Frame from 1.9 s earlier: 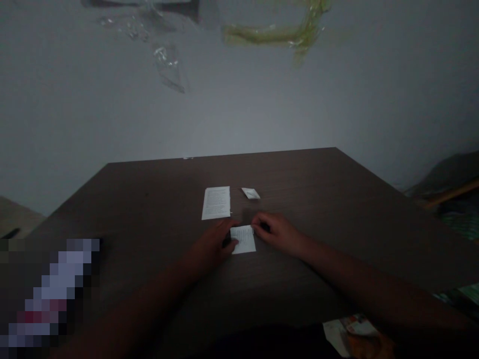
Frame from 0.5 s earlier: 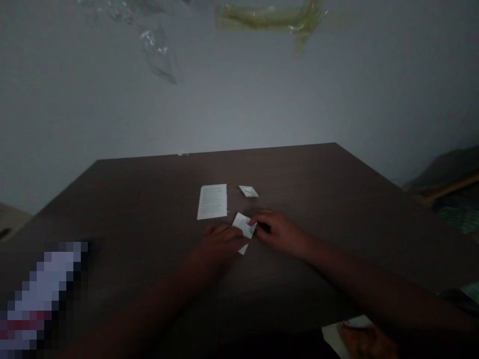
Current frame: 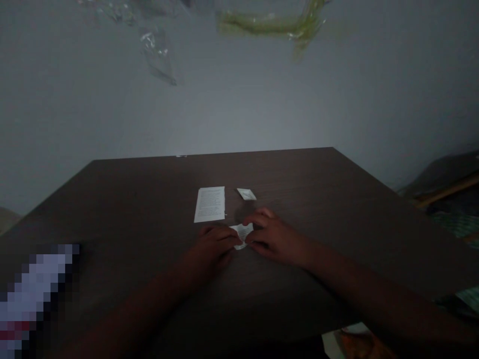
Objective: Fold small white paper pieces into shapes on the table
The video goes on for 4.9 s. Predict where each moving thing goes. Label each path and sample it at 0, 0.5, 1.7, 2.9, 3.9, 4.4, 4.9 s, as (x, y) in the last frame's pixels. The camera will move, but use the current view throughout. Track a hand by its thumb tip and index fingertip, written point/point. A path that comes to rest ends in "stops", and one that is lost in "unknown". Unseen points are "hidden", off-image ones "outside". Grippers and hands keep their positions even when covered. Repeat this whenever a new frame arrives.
left hand: (227, 250)/(242, 249) (220, 258)/(241, 257) (217, 256)/(235, 253) (220, 251)/(242, 247) (215, 254)/(237, 247) (216, 259)/(240, 249) (218, 262)/(243, 250)
right hand: (249, 243)/(247, 246) (249, 240)/(247, 241) (247, 258)/(236, 239) (247, 277)/(239, 236) (248, 271)/(237, 248) stops

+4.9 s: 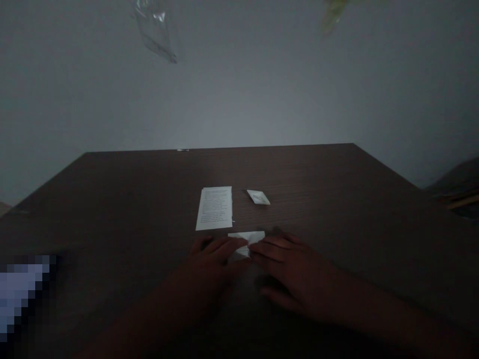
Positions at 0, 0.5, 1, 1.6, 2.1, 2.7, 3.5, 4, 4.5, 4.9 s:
small printed white paper: (247, 242) (247, 245) (248, 244) (252, 246) (252, 247) (254, 250) (252, 246) stops
left hand: (223, 278)/(253, 264) (221, 278)/(250, 265) (222, 286)/(253, 266) (229, 294)/(259, 269) (228, 293)/(260, 268) (239, 297)/(261, 270) (237, 297)/(258, 268) (234, 297)/(256, 270) (233, 273)/(253, 263) (237, 270)/(254, 258)
right hand: (262, 293)/(247, 262) (264, 268)/(252, 259) (271, 241)/(264, 237) (268, 243)/(267, 232) (265, 250)/(267, 240) (270, 243)/(272, 239) (267, 246)/(270, 241) (265, 246)/(267, 242) (257, 255)/(253, 252) (263, 263)/(258, 265)

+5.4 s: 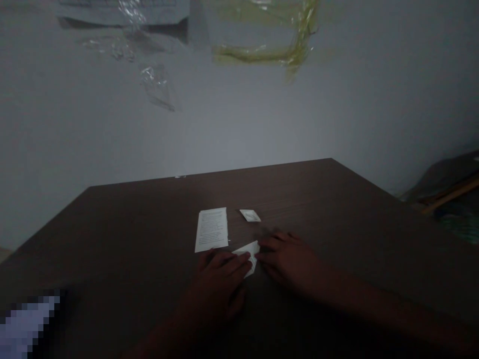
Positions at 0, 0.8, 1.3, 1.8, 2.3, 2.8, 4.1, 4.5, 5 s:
small printed white paper: (249, 257) (244, 266) (247, 270) (245, 268) (245, 265) (244, 264) (246, 267) (244, 265) (250, 272)
left hand: (243, 288)/(254, 266) (232, 281)/(248, 274) (234, 284)/(248, 282) (228, 278)/(243, 281) (228, 275)/(244, 264) (233, 278)/(242, 280) (234, 271)/(244, 276) (235, 272)/(244, 281) (247, 280)/(250, 289)
right hand: (267, 262)/(259, 261) (253, 277)/(248, 268) (254, 277)/(248, 270) (252, 275)/(250, 275) (253, 272)/(251, 273) (242, 281)/(247, 282) (252, 271)/(248, 271) (252, 273)/(247, 271) (260, 278)/(257, 285)

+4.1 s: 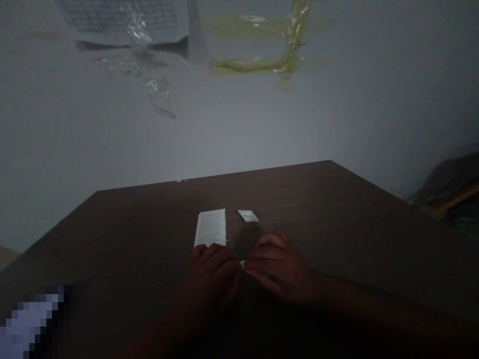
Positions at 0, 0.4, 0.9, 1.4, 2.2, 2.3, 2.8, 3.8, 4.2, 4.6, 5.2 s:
left hand: (231, 268)/(241, 274) (232, 270)/(241, 279) (244, 277)/(247, 287) (228, 271)/(233, 277) (219, 291)/(238, 272) (216, 293)/(237, 272) (220, 287)/(237, 272) (229, 282)/(236, 290) (232, 274)/(237, 280) (235, 272)/(238, 277) (237, 271)/(239, 276)
right hand: (248, 268)/(245, 269) (249, 270)/(244, 269) (256, 275)/(253, 281) (265, 249)/(264, 252) (254, 289)/(246, 283) (254, 290)/(244, 284) (255, 294)/(238, 280) (259, 295)/(245, 293) (257, 294)/(242, 290) (258, 287)/(245, 287) (258, 289)/(248, 292)

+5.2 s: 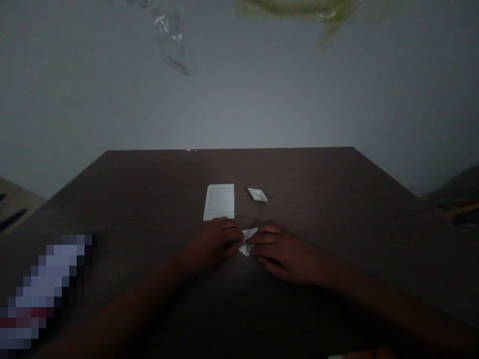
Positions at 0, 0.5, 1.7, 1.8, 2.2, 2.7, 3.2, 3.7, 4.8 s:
right hand: (259, 260)/(249, 260) (257, 266)/(245, 261) (257, 256)/(244, 254) (258, 256)/(243, 253) (259, 256)/(238, 248) (262, 252)/(242, 247) (261, 250)/(239, 241) (255, 251)/(239, 242) (247, 254)/(239, 244)

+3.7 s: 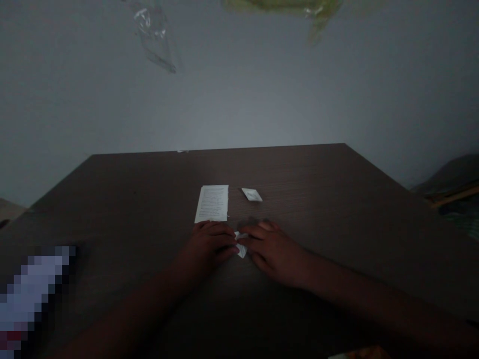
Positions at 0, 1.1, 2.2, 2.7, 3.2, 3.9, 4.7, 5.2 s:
small printed white paper: (239, 244) (240, 244) (239, 243) (238, 241) (238, 245) (239, 245) (243, 235) (238, 244)
left hand: (232, 247)/(238, 247) (231, 247)/(236, 244) (231, 245)/(234, 241) (226, 243)/(229, 240) (225, 253)/(237, 247) (226, 249)/(241, 247) (235, 244)/(237, 246) (223, 244)/(228, 248)
right hand: (251, 253)/(234, 245) (242, 256)/(234, 247) (241, 256)/(233, 240) (241, 256)/(235, 247) (249, 247)/(235, 243) (248, 258)/(236, 247) (246, 245)/(243, 249) (248, 250)/(242, 253)

